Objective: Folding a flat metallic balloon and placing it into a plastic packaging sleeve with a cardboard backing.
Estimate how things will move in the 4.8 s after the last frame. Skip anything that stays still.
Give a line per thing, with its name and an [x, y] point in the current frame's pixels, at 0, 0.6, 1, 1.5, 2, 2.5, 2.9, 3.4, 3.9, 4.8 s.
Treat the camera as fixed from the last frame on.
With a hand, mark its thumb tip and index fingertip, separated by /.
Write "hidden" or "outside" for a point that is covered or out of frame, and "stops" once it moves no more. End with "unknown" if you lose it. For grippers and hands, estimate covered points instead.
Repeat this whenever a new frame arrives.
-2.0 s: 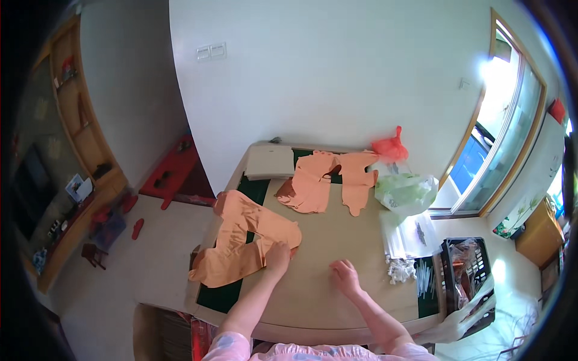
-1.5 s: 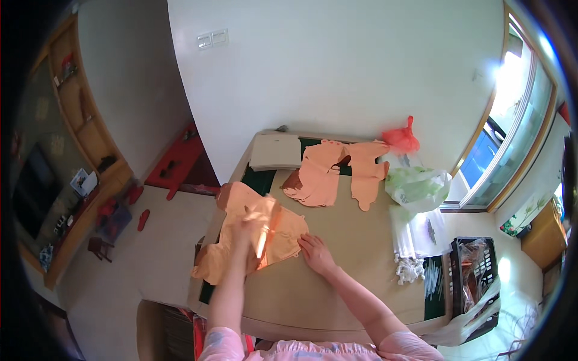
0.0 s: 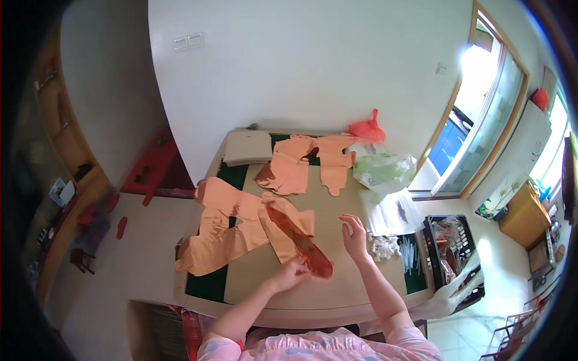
rose-gold foil letter A balloon: [291, 235] [320, 244] [328, 236] [279, 245] stops
rose-gold foil letter balloon: [334, 162] [334, 162] [334, 162] [334, 162] [335, 160] [335, 161] [343, 131] [343, 140] [348, 180] [326, 245]
left hand: [309, 276]/[308, 274] [318, 299]/[314, 282] [317, 296]/[316, 280] [313, 277]/[313, 259] [326, 215]/[325, 203] [333, 203]/[330, 192] [335, 203]/[332, 192] [334, 203]/[332, 192] [320, 243]/[321, 232] [302, 278]/[300, 257]
right hand: [344, 226]/[342, 219] [325, 259]/[333, 247] [334, 248]/[343, 232] [338, 198]/[341, 193] [331, 190]/[336, 188] [334, 183]/[337, 185] [364, 109]/[370, 96] [364, 135]/[356, 120] [358, 198]/[357, 194] [326, 312]/[319, 291]

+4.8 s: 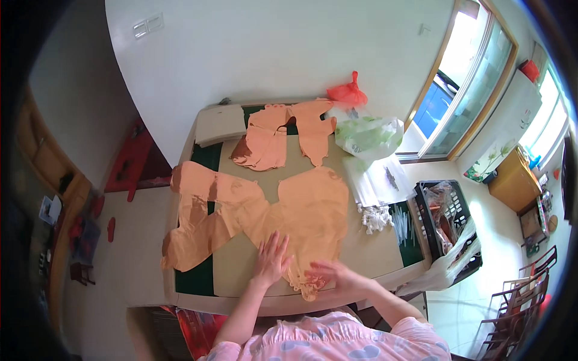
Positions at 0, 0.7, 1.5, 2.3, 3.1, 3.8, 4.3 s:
rose-gold foil letter balloon with red valve: [265, 139] [265, 139] [265, 139] [265, 139] [269, 136] [271, 137] [273, 129]
left hand: [291, 258]/[286, 236] [293, 256]/[291, 240] [287, 257]/[284, 237] [259, 185]/[257, 174] [261, 163]/[260, 162] [267, 167]/[265, 166] [266, 161]/[265, 150]
right hand: [320, 295]/[310, 273] [313, 246]/[311, 230] unknown

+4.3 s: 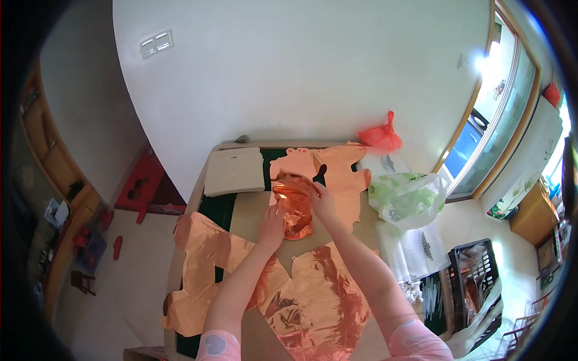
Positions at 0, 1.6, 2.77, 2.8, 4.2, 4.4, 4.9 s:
rose-gold foil letter balloon with red valve: [294, 185] [340, 358] outside outside [332, 313] [333, 317] [335, 317]
left hand: [283, 222]/[282, 210] [307, 260]/[313, 258] [349, 312]/[350, 286] [348, 309]/[349, 282] [316, 356]/[324, 349] [313, 357]/[322, 350] outside/[315, 350]
right hand: [307, 190]/[305, 187] [427, 259]/[429, 239] [367, 330]/[360, 284] [350, 331]/[337, 295] [357, 262]/[351, 246] [351, 295]/[349, 281] [352, 302]/[353, 290]

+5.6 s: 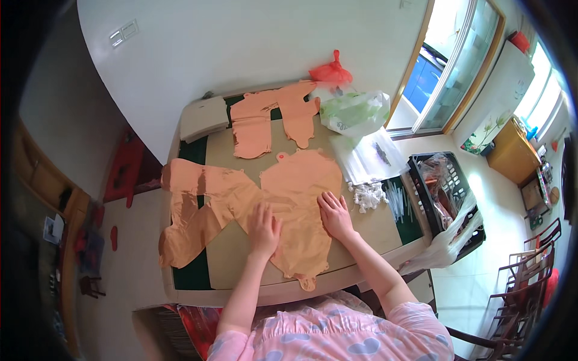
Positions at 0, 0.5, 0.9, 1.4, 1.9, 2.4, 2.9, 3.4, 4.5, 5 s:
left hand: [283, 224]/[274, 208] [264, 234]/[256, 219] [303, 227]/[299, 209] [303, 225]/[299, 208] [305, 230]/[302, 211] [304, 227]/[301, 210] stops
right hand: [323, 210]/[322, 198] [324, 209]/[322, 198] [323, 210]/[321, 199] [324, 211]/[321, 202] [324, 211]/[322, 202] [326, 209]/[330, 200] [330, 208]/[333, 201] [331, 214]/[329, 199] [328, 217]/[328, 209] [316, 227]/[316, 213]

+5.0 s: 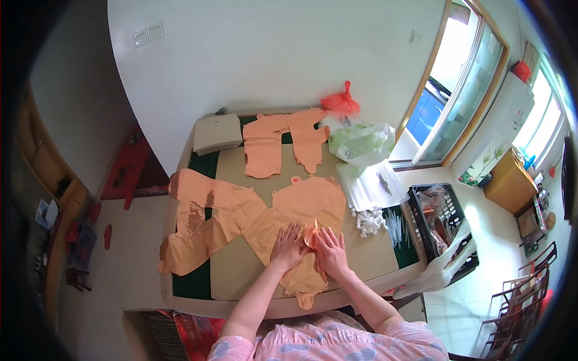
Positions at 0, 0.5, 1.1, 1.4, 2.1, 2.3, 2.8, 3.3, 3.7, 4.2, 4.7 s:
rose-gold foil letter balloon with red valve: [307, 219] [311, 220] [309, 216] [308, 211] [312, 207] [292, 208] [300, 202] [295, 202] [291, 202] [289, 197] [288, 192]
left hand: [308, 247]/[306, 230] [305, 232]/[303, 214] [310, 229]/[304, 212] [312, 228]/[303, 211] [313, 229]/[304, 211] [312, 229]/[303, 210] [315, 228]/[306, 210] [314, 228]/[305, 210] [314, 229]/[305, 211] [307, 213]/[306, 206] [307, 206]/[306, 198]
right hand: [317, 249]/[318, 235] [316, 251]/[314, 237] [319, 222]/[317, 217] [318, 210]/[315, 206] [323, 185]/[329, 181] [295, 185]/[299, 178] [326, 192]/[334, 186] [323, 209]/[318, 199] [314, 223]/[310, 207] [313, 223]/[310, 208] [313, 226]/[306, 212]

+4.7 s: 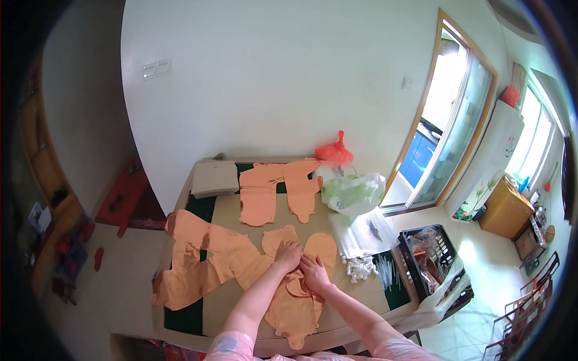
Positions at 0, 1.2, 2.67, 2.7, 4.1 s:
rose-gold foil letter A balloon: [322, 250] [321, 258] [300, 259] [302, 259] [285, 266]
left hand: [298, 253]/[298, 246] [296, 266]/[293, 252] [300, 265]/[295, 252] [298, 266]/[294, 253] [294, 265]/[291, 252]
right hand: [305, 272]/[298, 259] [323, 263]/[327, 263] [316, 273]/[316, 262] [319, 271]/[320, 261] [301, 276]/[298, 262]

